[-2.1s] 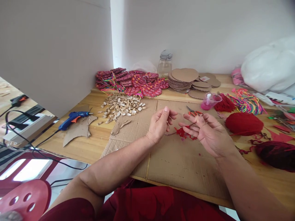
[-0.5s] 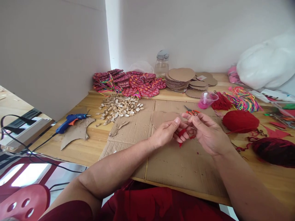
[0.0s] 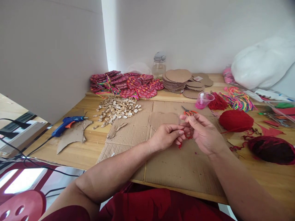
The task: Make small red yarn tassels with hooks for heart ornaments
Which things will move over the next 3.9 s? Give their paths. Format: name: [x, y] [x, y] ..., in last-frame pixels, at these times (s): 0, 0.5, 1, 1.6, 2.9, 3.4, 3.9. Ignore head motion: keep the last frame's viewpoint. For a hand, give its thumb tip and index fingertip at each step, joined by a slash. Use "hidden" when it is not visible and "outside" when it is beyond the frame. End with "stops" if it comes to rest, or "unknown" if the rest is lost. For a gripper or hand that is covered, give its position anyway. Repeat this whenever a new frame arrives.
small red yarn tassel: [180, 141] [180, 142] [178, 142] [177, 142] [173, 128] [175, 126] [172, 124]
crinkled dark red yarn strand: [188, 131] [189, 131] [188, 131] [188, 131] [178, 116] [213, 145] [210, 144]
left hand: [187, 131]/[191, 133] [187, 130]/[187, 135] [184, 131]/[186, 136] [183, 131]/[185, 136] [176, 119]/[177, 124] [177, 119]/[178, 124] [172, 117]/[174, 120]
right hand: [189, 117]/[188, 122] [190, 116]/[188, 119] [189, 116]/[186, 120] [189, 116]/[188, 120] [181, 121]/[174, 119] [174, 126]/[168, 123] [172, 127]/[169, 133]

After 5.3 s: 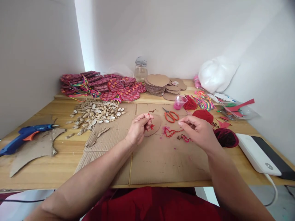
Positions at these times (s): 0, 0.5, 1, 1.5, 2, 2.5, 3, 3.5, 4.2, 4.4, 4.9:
small red yarn tassel: [149, 127] [154, 133] [160, 140] [160, 139] [160, 136] [155, 130] [158, 129] stops
crinkled dark red yarn strand: [183, 136] [182, 138] [171, 133] [169, 132] [167, 129] [167, 131] [160, 124] stops
left hand: [152, 116]/[152, 119] [159, 122]/[160, 126] [165, 129]/[168, 134] [166, 132]/[168, 135] [164, 130]/[166, 132] [158, 125]/[161, 127] stops
right hand: [179, 123]/[178, 125] [179, 136]/[180, 138] [174, 134]/[175, 136] [171, 138]/[171, 137] [169, 133]/[169, 134] [169, 125]/[169, 127] [162, 128]/[160, 126] [162, 128]/[160, 125] stops

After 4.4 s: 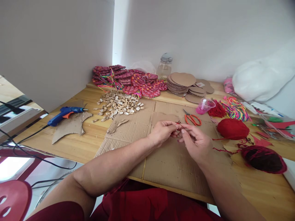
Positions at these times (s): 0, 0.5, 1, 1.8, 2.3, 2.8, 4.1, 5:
small red yarn tassel: [177, 130] [177, 130] [177, 131] [177, 133] [175, 139] stops
crinkled dark red yarn strand: [180, 125] [180, 125] [180, 126] [181, 127] [184, 135] [184, 135] [183, 139] [184, 135]
left hand: [180, 125]/[181, 129] [180, 126]/[182, 129] [180, 128]/[181, 131] [182, 129]/[183, 132] [185, 134]/[185, 138] [185, 134]/[184, 139] [182, 134]/[181, 138] [182, 134]/[183, 139]
right hand: [181, 130]/[180, 125] [183, 130]/[182, 124] [183, 131]/[182, 129] [184, 132]/[182, 131] [186, 133]/[184, 135] [186, 132]/[184, 134] [182, 137]/[181, 126] [185, 138]/[184, 130]

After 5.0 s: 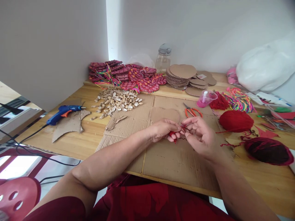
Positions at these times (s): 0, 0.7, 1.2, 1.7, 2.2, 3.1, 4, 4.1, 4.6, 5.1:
crinkled dark red yarn strand: [184, 130] [186, 139] [189, 139] [190, 140] [190, 140] [188, 139] stops
left hand: [181, 128]/[183, 133] [185, 129]/[185, 135] [186, 130]/[188, 134] [188, 129]/[189, 135] [188, 130]/[189, 135] [186, 130]/[186, 134] stops
right hand: [184, 132]/[183, 124] [185, 127]/[185, 130] [187, 126]/[187, 128] [188, 126]/[188, 128] [189, 126]/[189, 128] [188, 127]/[187, 129] [187, 128]/[182, 121] [186, 129]/[182, 122] [188, 126]/[184, 124] [187, 128]/[183, 125]

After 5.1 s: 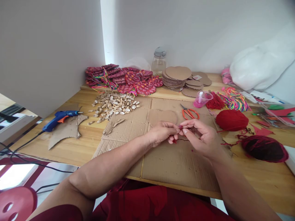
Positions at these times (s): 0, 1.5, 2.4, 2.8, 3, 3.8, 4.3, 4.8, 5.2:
right hand: [184, 129]/[181, 126] [184, 126]/[183, 130] [186, 125]/[184, 123] [182, 127]/[182, 131] [183, 126]/[183, 130] [184, 125]/[185, 130] [190, 123]/[188, 122] [182, 130]/[180, 132] [183, 129]/[181, 132]

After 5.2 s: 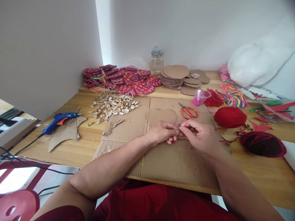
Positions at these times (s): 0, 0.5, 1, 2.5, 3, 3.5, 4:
small red yarn tassel: [172, 139] [173, 133] [168, 125] [173, 134] [173, 134] [173, 133] [169, 135]
crinkled dark red yarn strand: [183, 139] [185, 133] [185, 130] [185, 133] [180, 127] [179, 128] [177, 128]
left hand: [181, 132]/[182, 136] [177, 124]/[179, 128] [172, 117]/[174, 119] [171, 133]/[174, 138] [182, 126]/[178, 130] [181, 128]/[177, 132] [178, 129]/[176, 133]
right hand: [181, 127]/[180, 130] [188, 119]/[186, 122] [175, 128]/[175, 130] [177, 129]/[176, 132] [180, 125]/[180, 125] [180, 125]/[178, 125] [177, 128]/[176, 127]

